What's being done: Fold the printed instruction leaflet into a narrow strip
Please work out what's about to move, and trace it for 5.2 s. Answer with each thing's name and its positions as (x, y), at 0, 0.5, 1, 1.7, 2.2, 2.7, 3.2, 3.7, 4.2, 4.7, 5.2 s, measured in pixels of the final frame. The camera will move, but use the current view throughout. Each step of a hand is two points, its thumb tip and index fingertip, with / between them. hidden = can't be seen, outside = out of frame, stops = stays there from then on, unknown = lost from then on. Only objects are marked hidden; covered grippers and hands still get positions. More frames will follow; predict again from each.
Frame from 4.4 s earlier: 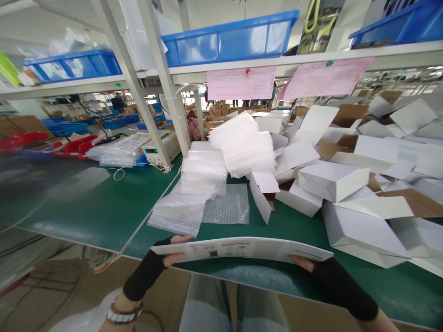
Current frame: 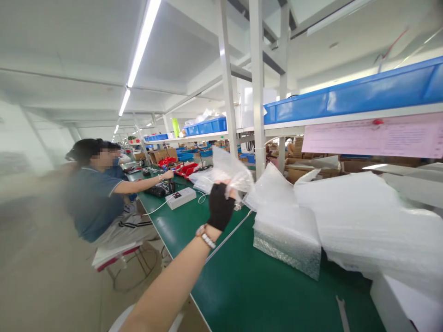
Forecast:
stack of printed leaflets: hidden hidden outside outside outside outside outside outside (337, 320) outside outside
single bubble wrap bag: (232, 171) (266, 188) (267, 192) stops
small metal wrench: (343, 314) (343, 314) (343, 314) (343, 314) (343, 314) (341, 285) (354, 298) stops
left hand: (233, 191)/(232, 185) (295, 212)/(287, 202) outside/(273, 330) outside outside/(284, 321) outside/(264, 295) (242, 313)/(255, 313) outside (266, 318)/(271, 307) outside outside

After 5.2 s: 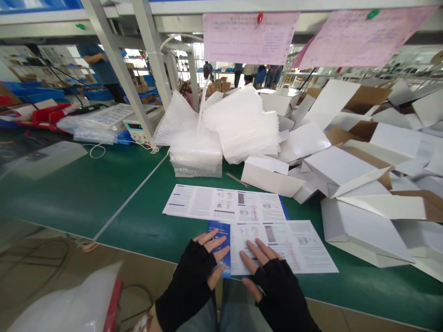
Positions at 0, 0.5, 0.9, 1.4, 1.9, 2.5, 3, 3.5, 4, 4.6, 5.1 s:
left hand: (219, 264)/(229, 250) (231, 258)/(237, 243) (233, 258)/(240, 244) (233, 257)/(240, 243) (235, 258)/(242, 244) (235, 257)/(242, 243) (234, 257)/(239, 236) (232, 259)/(240, 242) (231, 259)/(239, 243) (232, 259)/(239, 243) (223, 255)/(232, 240)
right hand: (249, 274)/(242, 254) (247, 271)/(241, 252) (247, 271)/(242, 251) (247, 269)/(242, 250) (247, 269)/(242, 249) (247, 269)/(241, 250) (249, 264)/(239, 250) stops

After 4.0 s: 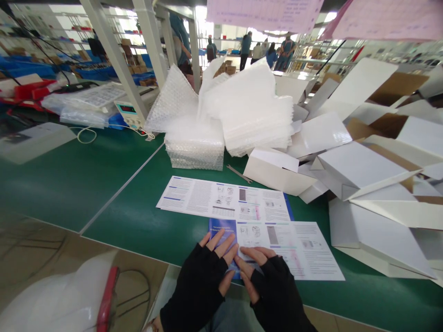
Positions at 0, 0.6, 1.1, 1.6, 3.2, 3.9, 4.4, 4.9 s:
printed leaflet with blue cover: (273, 250) (273, 249) (275, 252) (273, 253) (275, 279) (218, 256) (209, 256) (207, 251)
left hand: (230, 266)/(239, 248) (231, 266)/(240, 247) (221, 260)/(231, 243) (206, 250)/(218, 239) (211, 289)/(214, 262) (181, 252)/(185, 237) (176, 245)/(179, 248) (174, 249)/(177, 252)

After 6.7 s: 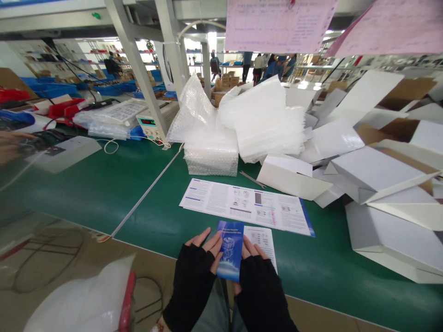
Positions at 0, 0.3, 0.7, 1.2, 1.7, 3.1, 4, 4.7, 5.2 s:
printed leaflet with blue cover: (242, 251) (246, 254) (250, 256) (263, 265) (257, 255) (226, 249) (232, 250) (239, 251) (238, 251)
left hand: (216, 252)/(223, 241) (219, 253)/(225, 241) (221, 257)/(227, 243) (242, 279)/(238, 250) (238, 270)/(241, 246) (207, 250)/(204, 240) (213, 249)/(220, 242) (221, 253)/(233, 240) (222, 251)/(232, 238)
right hand: (241, 272)/(235, 249) (269, 272)/(257, 253) (285, 276)/(271, 256) (292, 300)/(302, 276) (276, 273)/(277, 255) (227, 277)/(231, 246) (225, 278)/(229, 245) (232, 290)/(244, 254) (250, 251)/(243, 233)

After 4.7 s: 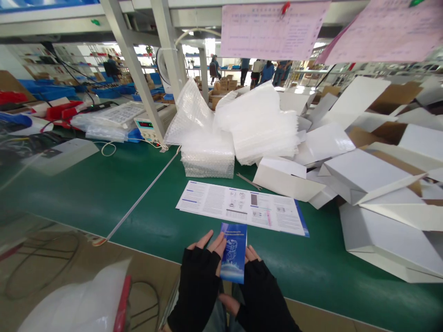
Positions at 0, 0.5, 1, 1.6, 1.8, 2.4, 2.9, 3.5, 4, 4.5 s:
printed leaflet with blue cover: (233, 253) (233, 253) (231, 252) (231, 252) (231, 252) (230, 253) (234, 253) (237, 254) (240, 254) (239, 259)
right hand: (226, 292)/(238, 255) (244, 253)/(237, 235) (241, 237)/(235, 226) (240, 237)/(235, 226) (240, 237)/(234, 226) (236, 233)/(227, 226) (247, 238)/(241, 229) (253, 246)/(245, 237) (258, 265)/(248, 256) (278, 331)/(263, 318)

